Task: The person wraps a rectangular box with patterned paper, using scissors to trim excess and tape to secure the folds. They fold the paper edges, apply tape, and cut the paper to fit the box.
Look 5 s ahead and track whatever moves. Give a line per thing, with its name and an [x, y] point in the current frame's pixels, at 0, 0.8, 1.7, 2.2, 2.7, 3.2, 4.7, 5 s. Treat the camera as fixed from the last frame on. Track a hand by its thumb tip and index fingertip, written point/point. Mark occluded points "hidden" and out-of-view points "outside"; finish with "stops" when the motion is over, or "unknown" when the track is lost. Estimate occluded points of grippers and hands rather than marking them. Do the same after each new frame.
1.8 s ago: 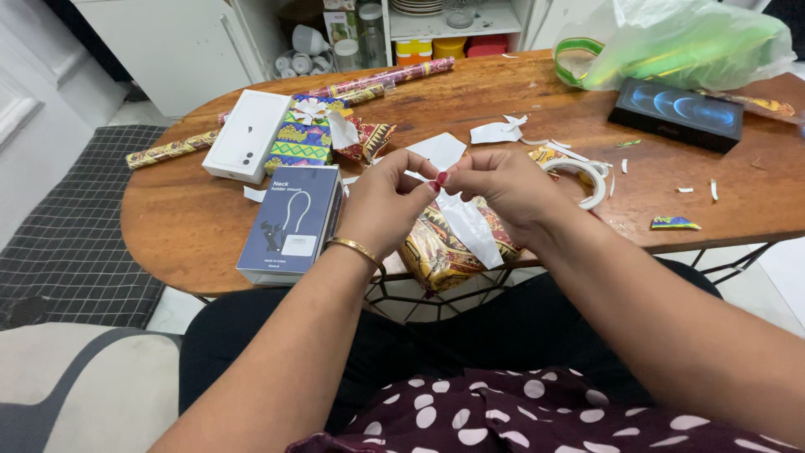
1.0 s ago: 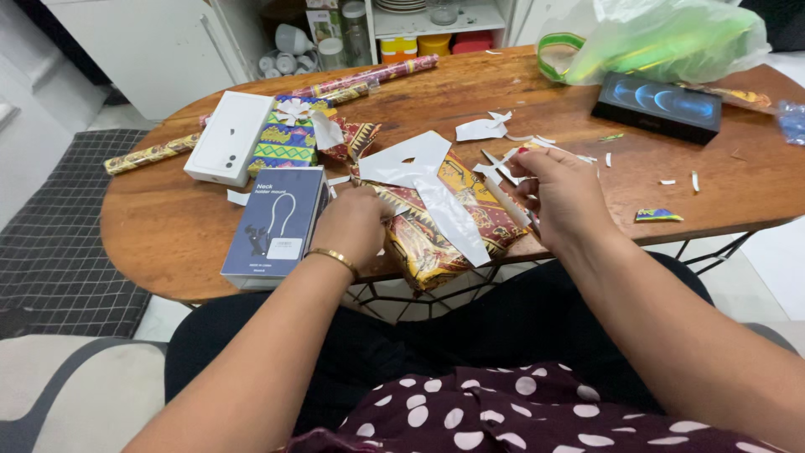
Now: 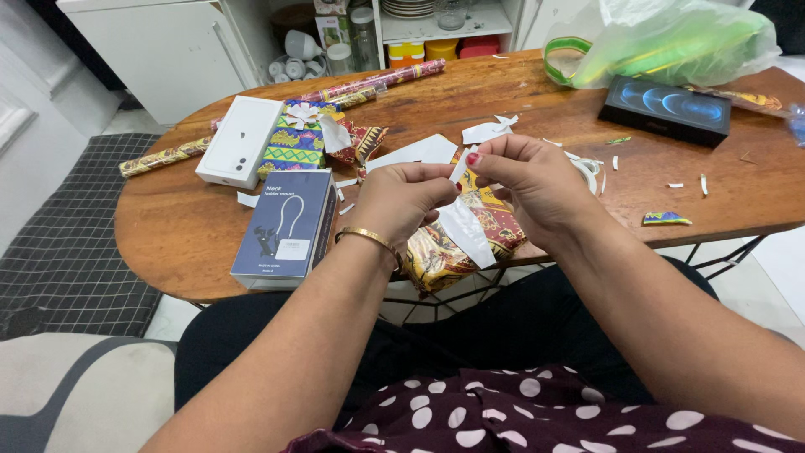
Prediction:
strip of double-sided tape: [460, 167] [463, 165] [469, 164] [479, 158] [462, 157] [454, 146] [460, 158] [459, 156]
left hand: [458, 187]/[457, 177] [464, 182]/[461, 172] [462, 178]/[462, 173] [464, 169]/[469, 170] [461, 162]/[463, 166] [459, 159]/[462, 165] [457, 164]/[461, 177] [440, 166]/[443, 178]
right hand: [476, 161]/[481, 159] [473, 160]/[478, 156] [487, 151]/[514, 126] [497, 142]/[518, 133] [470, 157]/[476, 150] [470, 156]/[473, 155] [476, 162]/[479, 169] [526, 135]/[523, 140]

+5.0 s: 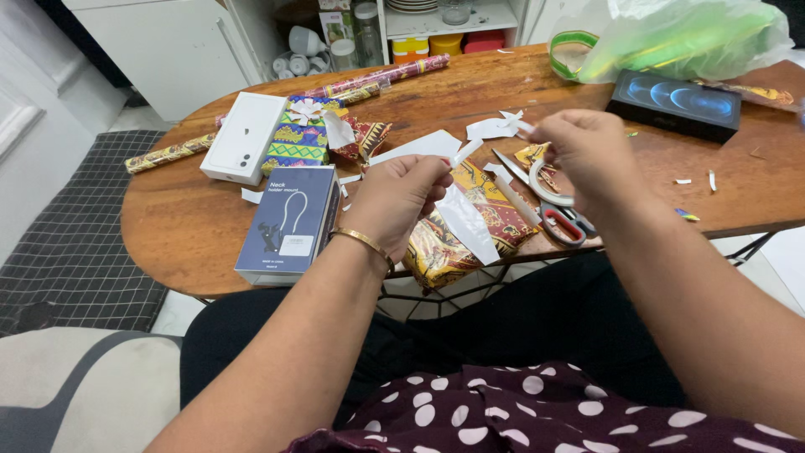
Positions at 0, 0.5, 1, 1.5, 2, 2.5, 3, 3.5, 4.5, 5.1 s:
small white paper sheet: [517, 201] [517, 201] [517, 201] [517, 201] [517, 201] [517, 201] [517, 201] [517, 201] [523, 195] [485, 143]
strip of double-sided tape: [465, 152] [435, 169] [425, 176] [409, 184] [410, 193] stops
white tape backing strip: [518, 123] [526, 97] [517, 87] stops
left hand: [445, 162]/[448, 175] [430, 169]/[428, 179] [404, 182]/[409, 189] [388, 190]/[390, 200] [391, 195]/[383, 200] [394, 195]/[386, 199] [373, 197]/[351, 196] [398, 198]/[360, 191] [414, 201]/[406, 200] [479, 150]/[474, 157]
right hand: [533, 131]/[530, 137] [571, 134]/[560, 110] [435, 178]/[431, 178] [421, 177]/[416, 155] [419, 185]/[428, 158] [416, 186]/[425, 158] [457, 152]/[454, 143] [427, 203]/[417, 191] [528, 194]/[541, 195] [514, 138]/[504, 141]

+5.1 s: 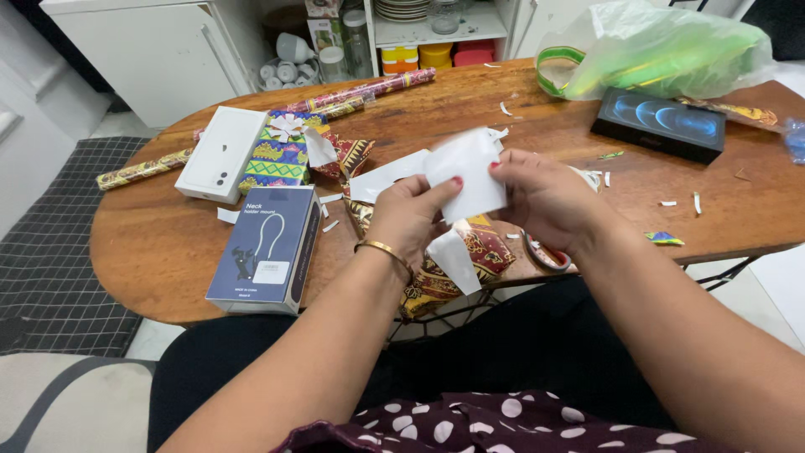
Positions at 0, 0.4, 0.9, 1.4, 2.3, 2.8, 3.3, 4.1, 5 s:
red and grey scissors: [538, 245] [538, 245] [538, 245] [538, 245] [533, 215] [472, 174] [476, 178] [456, 268] [456, 264]
small white paper sheet: [465, 175] [440, 226] [390, 255] [387, 262] [379, 248] [378, 203] [423, 208] [405, 189] [410, 189]
left hand: [461, 180]/[457, 184] [428, 233]/[422, 237] [393, 258]/[378, 247] [385, 245]/[360, 237] [367, 238]/[361, 243] [367, 192]/[360, 201] [420, 202]/[411, 212] [402, 189]/[394, 181] [406, 191]/[394, 181]
right hand: [495, 168]/[486, 170] [487, 222]/[489, 220] [420, 274]/[409, 248] [420, 277]/[402, 251] [545, 232]/[551, 209] [471, 199]/[469, 195] [455, 206]/[465, 184] [465, 293]/[450, 291] [465, 282]/[458, 295]

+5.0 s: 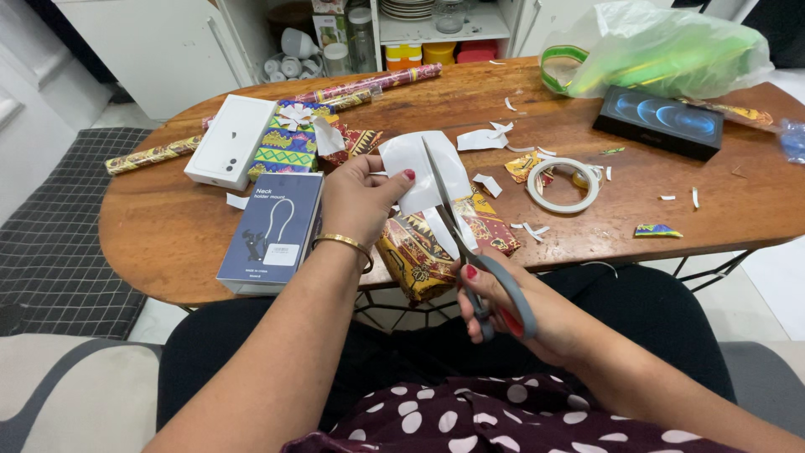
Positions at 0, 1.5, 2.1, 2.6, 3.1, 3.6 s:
red and grey scissors: [463, 249] [469, 239] [470, 238] [471, 242] [475, 240] [480, 237]
small white paper sheet: [419, 170] [431, 180] [431, 186] [436, 189] [428, 198] [444, 183]
left hand: [411, 177]/[399, 167] [430, 189]/[415, 176] [423, 178]/[419, 197] [423, 177]/[418, 198] [427, 186]/[420, 200] [426, 192]/[422, 185]
right hand: [470, 268]/[462, 282] [469, 252]/[462, 271] [467, 253]/[461, 272] [464, 257]/[463, 273] [489, 255]/[470, 272] [487, 249]/[467, 265]

